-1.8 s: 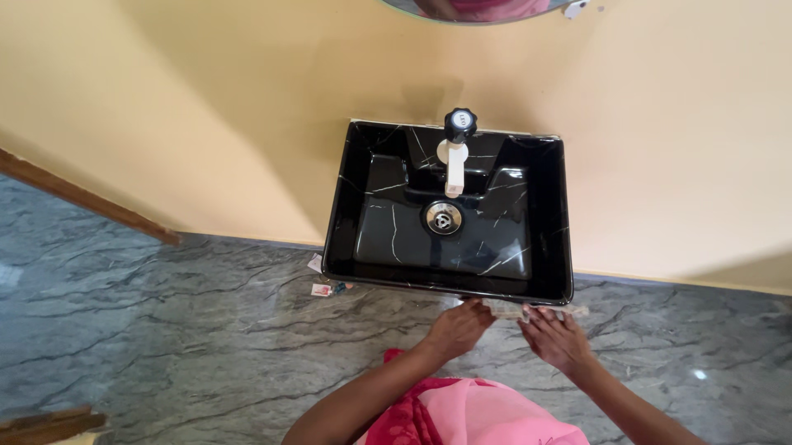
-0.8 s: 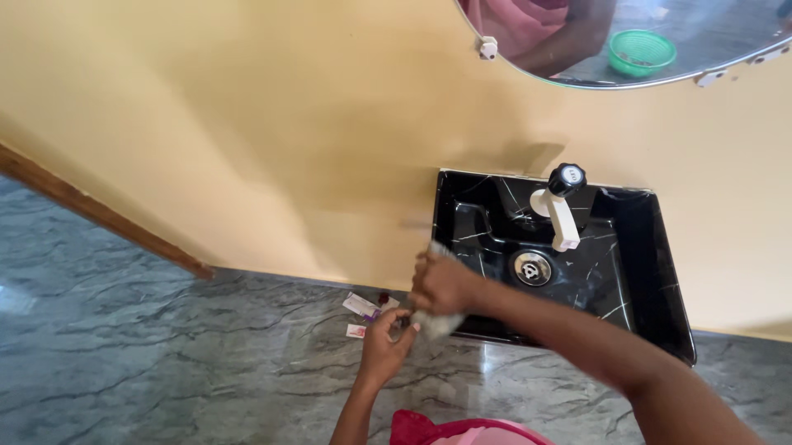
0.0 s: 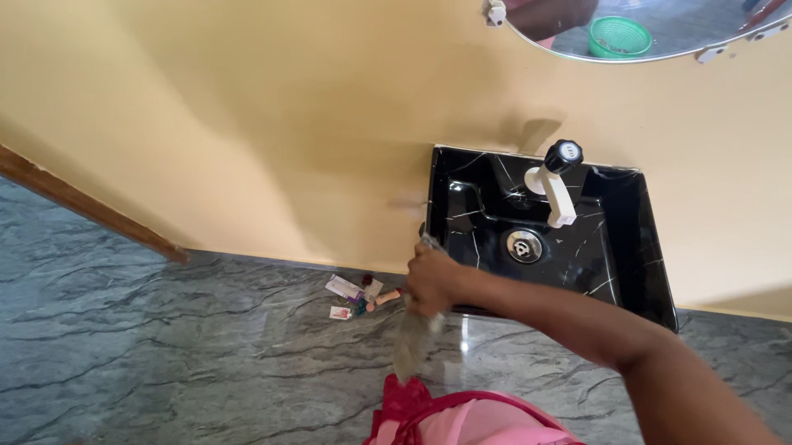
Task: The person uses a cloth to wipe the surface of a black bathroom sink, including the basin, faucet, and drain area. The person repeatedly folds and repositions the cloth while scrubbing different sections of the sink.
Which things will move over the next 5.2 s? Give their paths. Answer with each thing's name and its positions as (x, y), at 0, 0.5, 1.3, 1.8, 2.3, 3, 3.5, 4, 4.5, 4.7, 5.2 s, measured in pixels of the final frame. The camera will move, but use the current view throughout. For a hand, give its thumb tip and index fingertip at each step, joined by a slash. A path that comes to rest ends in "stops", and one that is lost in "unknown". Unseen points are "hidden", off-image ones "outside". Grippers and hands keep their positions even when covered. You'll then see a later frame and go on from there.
grey cleaning cloth: (418, 315) (457, 253) (612, 315) (608, 306) (493, 313) (593, 323) (458, 304) (620, 319) (616, 275) (610, 243) (597, 253)
left hand: outside/(501, 444) (565, 437)/(550, 325) (608, 301)/(591, 295) (587, 301)/(578, 286) (487, 344)/(486, 303) (589, 347)/(581, 335) (466, 335)/(460, 315) (666, 352)/(611, 320) (636, 299)/(615, 256) (627, 261)/(613, 220) (618, 278)/(598, 235)
right hand: (418, 302)/(426, 293) (466, 253)/(457, 234) (625, 299)/(608, 280) (630, 325)/(622, 302) (494, 349)/(492, 322) (596, 361)/(601, 329) (474, 338)/(466, 309) (663, 346)/(647, 320) (661, 272)/(645, 256) (646, 233)/(633, 222) (627, 255)/(629, 229)

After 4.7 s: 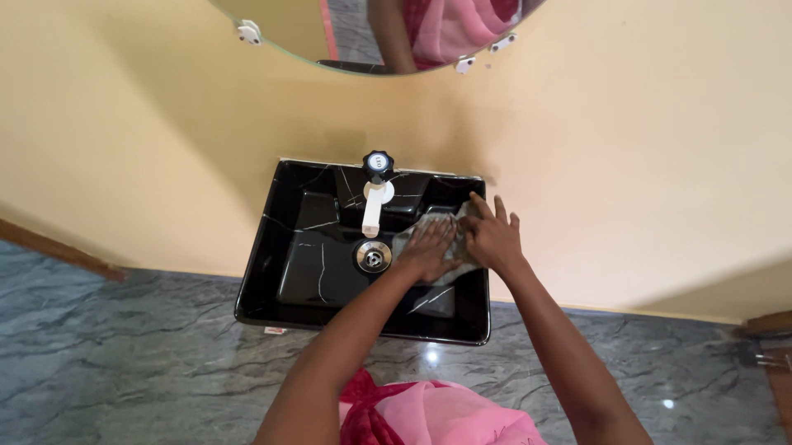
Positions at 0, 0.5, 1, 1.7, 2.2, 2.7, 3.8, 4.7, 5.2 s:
grey cleaning cloth: (443, 245) (433, 255) (418, 266) (368, 277) (316, 225) (318, 216) (333, 214) (340, 259) (341, 244)
left hand: (460, 262)/(454, 223) (455, 279)/(443, 238) (428, 308)/(427, 270) (363, 307)/(362, 277) (318, 243)/(316, 215) (312, 236)/(309, 204) (333, 230)/(333, 209) (342, 288)/(331, 248) (345, 272)/(334, 228)
right hand: (468, 233)/(461, 224) (454, 256)/(460, 231) (416, 296)/(421, 260) (358, 305)/(363, 267) (311, 247)/(311, 212) (312, 238)/(312, 203) (324, 253)/(331, 212) (339, 286)/(335, 250) (345, 269)/(336, 235)

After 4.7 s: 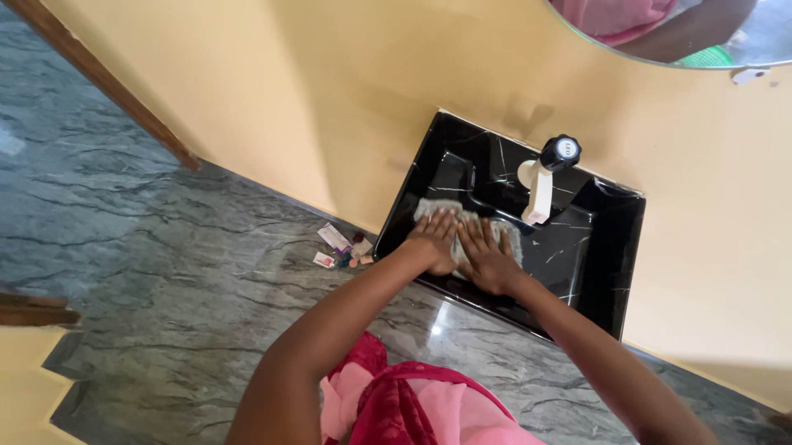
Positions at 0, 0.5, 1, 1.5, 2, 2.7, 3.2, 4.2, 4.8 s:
grey cleaning cloth: (465, 237) (468, 222) (502, 264) (513, 243) (539, 291) (597, 260) (598, 226) (576, 334) (450, 307)
left hand: (462, 268)/(456, 223) (468, 252)/(464, 203) (497, 296)/(487, 256) (514, 274)/(506, 228) (543, 326)/(531, 289) (617, 295)/(595, 262) (603, 242)/(589, 228) (589, 369)/(550, 340) (428, 330)/(433, 293)
right hand: (458, 264)/(462, 226) (464, 248)/(466, 212) (505, 301)/(497, 277) (509, 274)/(504, 246) (549, 323)/(551, 324) (611, 296)/(629, 266) (613, 238)/(624, 211) (588, 354)/(589, 339) (447, 331)/(464, 306)

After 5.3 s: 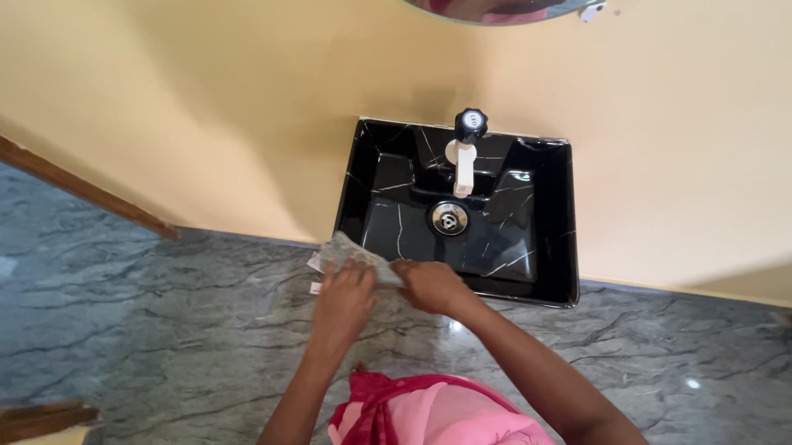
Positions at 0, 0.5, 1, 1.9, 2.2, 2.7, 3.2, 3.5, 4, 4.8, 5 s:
grey cleaning cloth: (369, 263) (535, 279) (414, 263) (528, 268) (476, 265) (387, 260) (520, 271) (477, 266) (373, 255) (511, 274) (456, 271)
left hand: (376, 298)/(371, 269) (528, 297)/(525, 291) (399, 280)/(393, 263) (516, 291)/(516, 280) (454, 279)/(455, 274) (374, 286)/(362, 261) (507, 286)/(502, 282) (461, 277)/(457, 274) (366, 273)/(363, 262) (498, 285)/(497, 280) (442, 283)/(443, 275)
right hand: (400, 292)/(393, 264) (557, 306)/(559, 272) (416, 287)/(415, 268) (522, 297)/(527, 270) (466, 292)/(470, 267) (371, 294)/(374, 255) (518, 296)/(526, 269) (474, 288)/(483, 264) (369, 279)/(380, 261) (508, 295)/(514, 271) (453, 290)/(463, 272)

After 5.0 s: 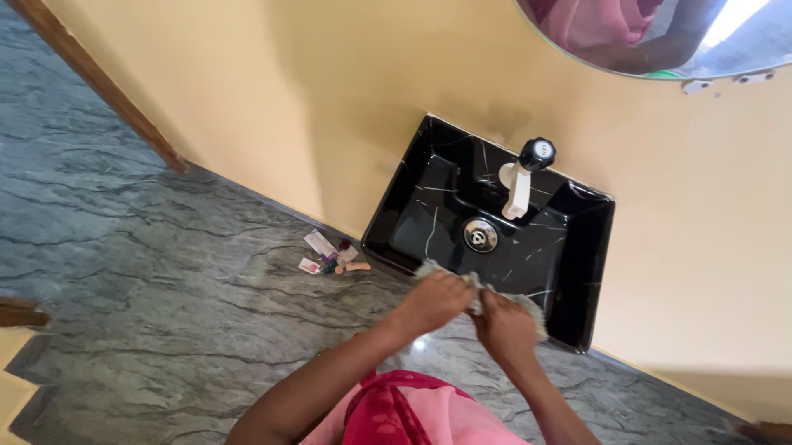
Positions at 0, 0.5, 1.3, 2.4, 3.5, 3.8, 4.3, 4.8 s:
grey cleaning cloth: (479, 294) (380, 241) (415, 159) (386, 234) (580, 339) (562, 294) (584, 223) (569, 315)
left hand: (463, 302)/(465, 295) (375, 257)/(366, 220) (417, 162)/(403, 131) (379, 228)/(369, 192) (565, 352)/(563, 325) (523, 313)/(523, 262) stops
right hand: (469, 312)/(483, 298) (376, 256)/(378, 230) (409, 196)/(418, 170) (426, 265)/(419, 262) (579, 358)/(574, 336) (580, 284)/(578, 270) (594, 210)/(579, 210) (571, 320)/(568, 299)

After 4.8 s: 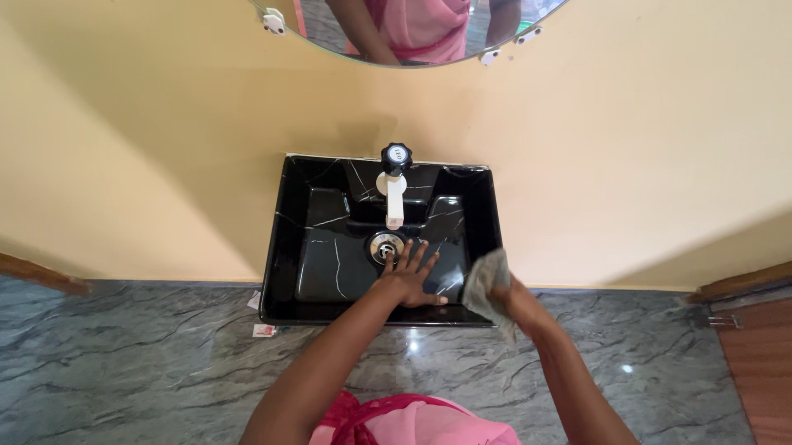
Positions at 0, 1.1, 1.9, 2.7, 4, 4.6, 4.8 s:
grey cleaning cloth: (490, 287) (473, 199) (470, 275) (303, 320) (417, 331) (325, 327) (392, 316)
left hand: (447, 302)/(436, 253) (443, 307)/(435, 257) (455, 323)/(452, 308) (228, 324)/(225, 297) (397, 354)/(393, 314) (304, 364)/(294, 324) (377, 344)/(375, 310)
right hand: (493, 292)/(486, 272) (457, 198)/(497, 168) (446, 309)/(454, 297) (334, 343)/(322, 324) (440, 367)/(437, 323) (317, 343)/(317, 324) (390, 333)/(387, 311)

